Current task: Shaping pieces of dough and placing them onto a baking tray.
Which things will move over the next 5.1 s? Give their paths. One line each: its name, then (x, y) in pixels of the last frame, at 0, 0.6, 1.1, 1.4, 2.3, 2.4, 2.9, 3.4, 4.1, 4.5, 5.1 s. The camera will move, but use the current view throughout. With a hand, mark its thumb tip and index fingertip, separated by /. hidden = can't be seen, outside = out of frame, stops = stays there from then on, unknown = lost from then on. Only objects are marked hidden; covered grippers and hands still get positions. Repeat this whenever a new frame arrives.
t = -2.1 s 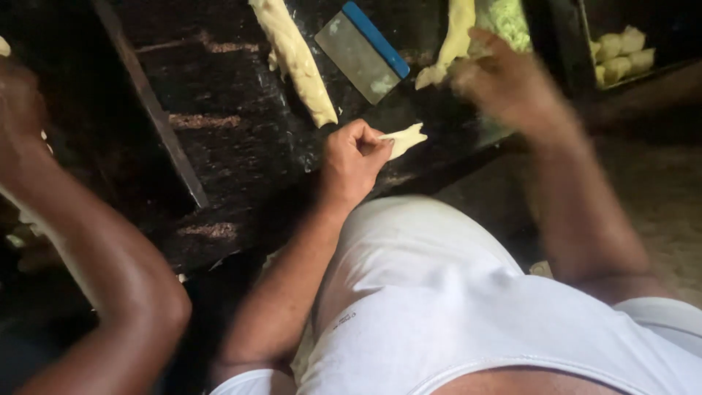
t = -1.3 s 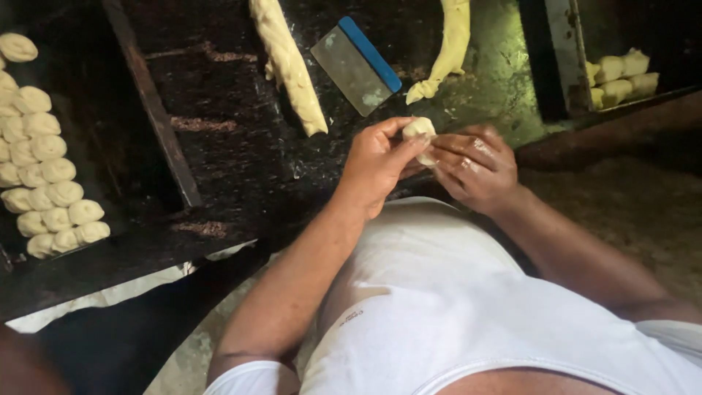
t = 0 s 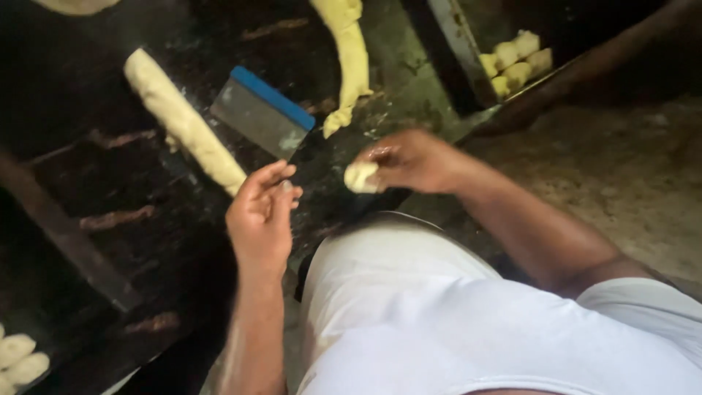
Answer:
pale dough log: (184, 123) (184, 123) (184, 123) (184, 123) (184, 123) (184, 123) (215, 117) (275, 248) (348, 134) (347, 136) (365, 122)
small dough piece: (361, 177) (547, 53) (553, 59) (558, 67) hidden hidden hidden hidden (534, 40) stops
left hand: (289, 186)/(283, 164) (290, 184)/(286, 165) (283, 192)/(280, 175) (281, 195)/(278, 178) (236, 246)/(229, 237) (232, 250)/(224, 242) (231, 247)/(219, 239) (251, 209)/(241, 195) (306, 196)/(296, 165) (280, 183)/(280, 163) (308, 174)/(295, 159)
right hand: (377, 179)/(363, 160) (613, 20)/(596, 4) (567, 52)/(558, 42) (569, 57)/(562, 51) unknown

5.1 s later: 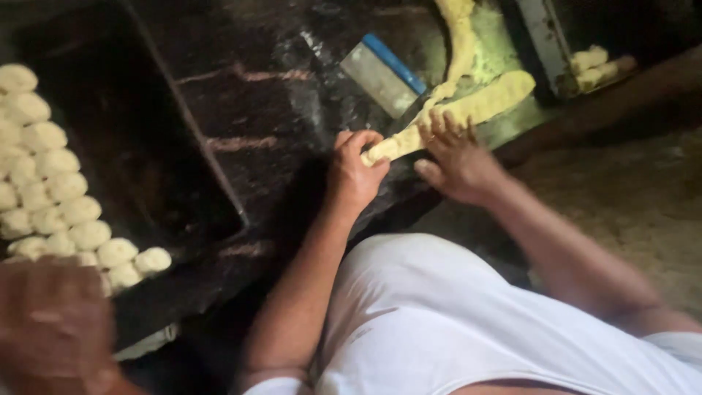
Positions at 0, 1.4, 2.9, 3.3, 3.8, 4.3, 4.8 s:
dough scraper with blue handle: (383, 75) (383, 75) (502, 80) (518, 95) (463, 28) (369, 44) (369, 44)
pale dough log: (450, 115) (435, 118) stops
small dough piece: hidden hidden (337, 172) (337, 172) (331, 178) (365, 167) (363, 160)
left hand: (382, 159)/(375, 142) (338, 178)/(327, 159) (316, 176)/(304, 163) (315, 175)/(306, 163) (324, 187)/(313, 179) (362, 179)/(345, 166) (366, 165)/(369, 155)
right hand: (417, 168)/(423, 120) (385, 100)/(387, 56) (482, 77)/(484, 52) (533, 73)/(540, 49) (455, 10)/outside (389, 160)/(374, 147) (433, 118)/(434, 108)

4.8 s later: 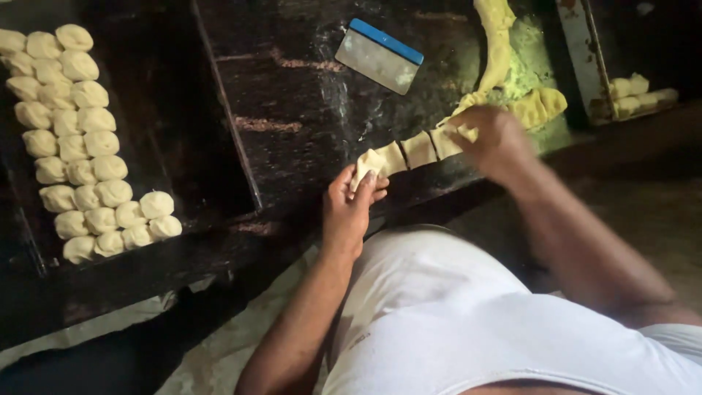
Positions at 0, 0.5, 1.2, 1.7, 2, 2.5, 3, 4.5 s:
small dough piece: (369, 168) (367, 166) (382, 148) (418, 151) (423, 163) (450, 165) (438, 170) outside
left hand: (371, 173)/(376, 164) (370, 173)/(370, 159) (387, 154)/(390, 139) (421, 160)/(428, 154) (418, 154)/(426, 151) (445, 179)/(431, 160) (438, 162)/(445, 161) (341, 149)/(333, 124)
right hand: (445, 138)/(448, 128) (439, 106)/(439, 102) (431, 134)/(426, 127) (423, 152)/(425, 137) (429, 182)/(430, 160) (456, 156)/(455, 144) (440, 193)/(449, 178) outside

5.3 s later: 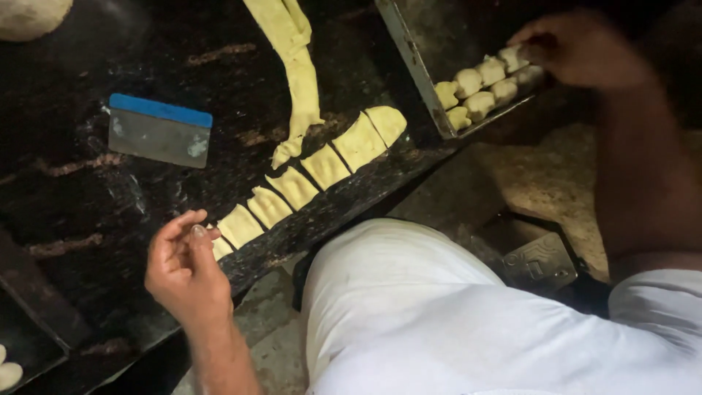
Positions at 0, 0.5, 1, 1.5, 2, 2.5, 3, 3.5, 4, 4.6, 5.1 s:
small dough piece: (218, 246) (218, 246) (201, 268) (251, 224) (253, 220) (264, 217) (256, 211) (274, 210) (274, 214) (470, 38) (486, 22)
left hand: (200, 229)/(191, 215) (201, 216)/(195, 203) (236, 250)/(220, 251) (272, 219)/(196, 180) (269, 203)/(276, 185) (291, 223)/(274, 217) (267, 214)/(256, 221) (280, 207)/(277, 190) (284, 217)/(276, 197) (287, 219)/(258, 182) (270, 211)/(255, 189)
right hand: (525, 50)/(520, 39) (455, 59)/(439, 52) (327, 128)/(330, 114) (290, 189)/(290, 180) (299, 221)/(279, 201) (294, 194)/(285, 184) (285, 152)/(264, 120) (280, 197)/(278, 191) (277, 205)/(262, 194) (510, 39)/(496, 56) (512, 6)/(514, 0)

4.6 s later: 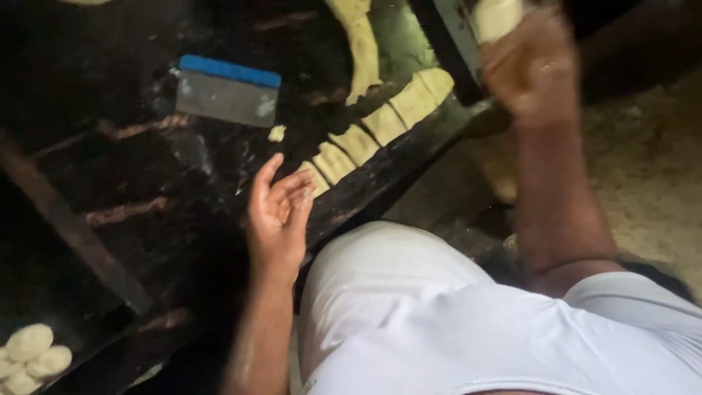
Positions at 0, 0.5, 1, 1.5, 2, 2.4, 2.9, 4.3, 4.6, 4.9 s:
small dough piece: (497, 18) (502, 12) (592, 16) (561, 48) hidden hidden hidden hidden hidden hidden
small dough piece: (313, 180) (313, 180) (313, 180) (313, 180) (313, 180) (304, 202) (272, 184) (332, 159) (333, 165) (353, 160)
left hand: (311, 194)/(282, 157) (293, 186)/(279, 163) (293, 188)/(285, 171) (277, 190)/(267, 171) (246, 189)/(236, 175) (305, 205)/(297, 196) (278, 191)/(250, 175) (312, 188)/(284, 153) (316, 179)/(321, 160) (342, 176)/(346, 161)
right hand: (536, 19)/(521, 36) outside (601, 32)/(596, 21) (562, 45)/(559, 37) unknown

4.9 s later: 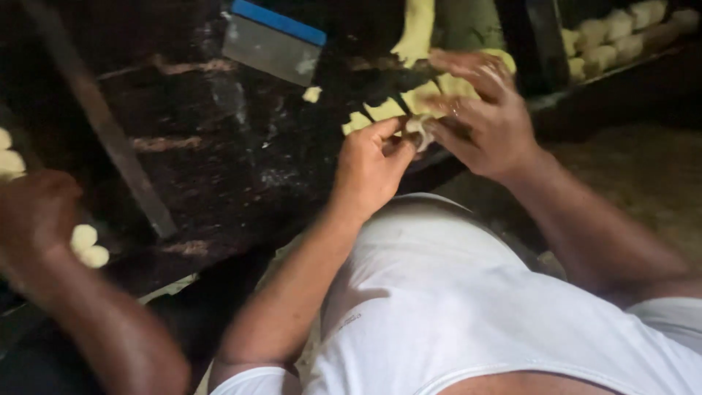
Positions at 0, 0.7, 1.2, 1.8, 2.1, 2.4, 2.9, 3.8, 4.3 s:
small dough piece: (420, 131) (680, 11) outside hidden hidden hidden hidden hidden hidden
small dough piece: (356, 123) (356, 123) (356, 123) (356, 123) (356, 123) (395, 143) (320, 145) (368, 138) (378, 136)
left hand: (417, 140)/(421, 126) (390, 135)/(389, 116) (379, 138)/(376, 116) (347, 137)/(342, 121) (361, 139)/(356, 123) (381, 164)/(371, 146) (331, 150)/(310, 126) (379, 134)/(382, 121) (373, 133)/(372, 129)
right hand: (430, 130)/(436, 107) outside outside outside (422, 108)/(404, 82) (413, 153)/(410, 142) (480, 32)/(474, 24) (382, 122)/(387, 102) (398, 141)/(398, 129)

